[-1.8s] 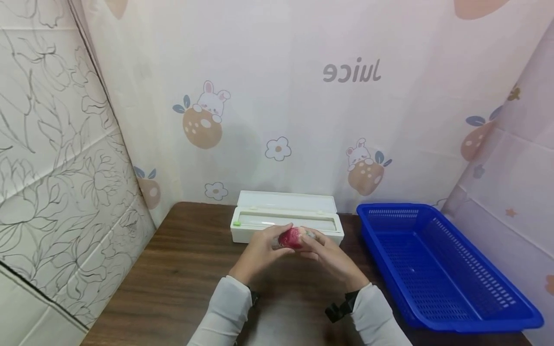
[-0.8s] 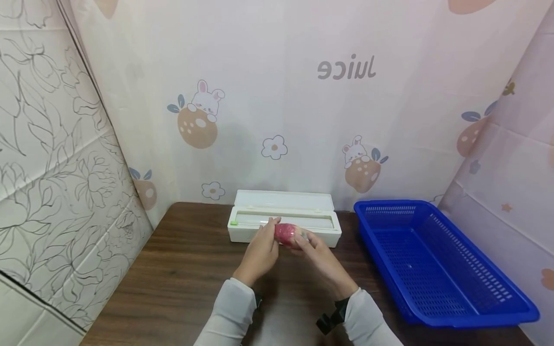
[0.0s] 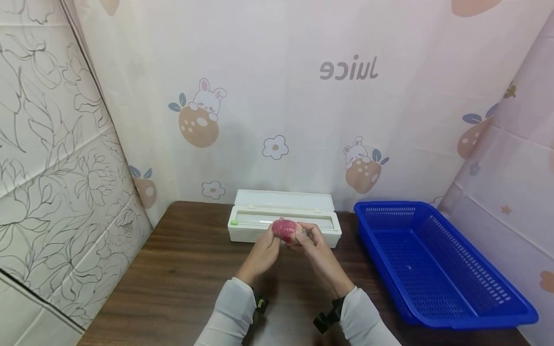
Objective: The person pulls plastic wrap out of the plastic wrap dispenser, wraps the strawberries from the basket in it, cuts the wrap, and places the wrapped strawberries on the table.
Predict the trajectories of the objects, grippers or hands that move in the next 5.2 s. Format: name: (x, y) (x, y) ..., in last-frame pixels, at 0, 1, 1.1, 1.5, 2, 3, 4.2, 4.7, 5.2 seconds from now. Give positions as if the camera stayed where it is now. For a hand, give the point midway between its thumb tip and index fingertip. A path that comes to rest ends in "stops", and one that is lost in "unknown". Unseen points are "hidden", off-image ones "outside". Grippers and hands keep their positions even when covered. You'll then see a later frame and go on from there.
left hand: (291, 226) (296, 242) (297, 241) (295, 233) (297, 237) (294, 243) (289, 241) (293, 243) (295, 242)
right hand: (305, 228) (302, 232) (301, 232) (301, 232) (297, 232) (294, 241) (299, 237) stops

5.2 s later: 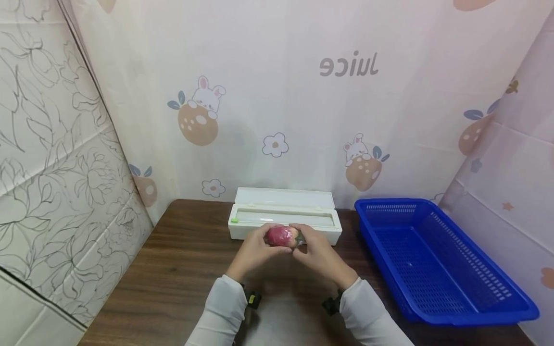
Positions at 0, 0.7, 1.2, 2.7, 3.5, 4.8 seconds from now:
plastic-wrapped strawberry: (283, 236) (282, 236) (282, 238) (288, 245) (288, 252) (287, 272)
left hand: (295, 240) (295, 240) (294, 242) (292, 249) (289, 257) (288, 275)
right hand: (299, 238) (299, 238) (299, 243) (303, 244) (301, 254) (298, 274)

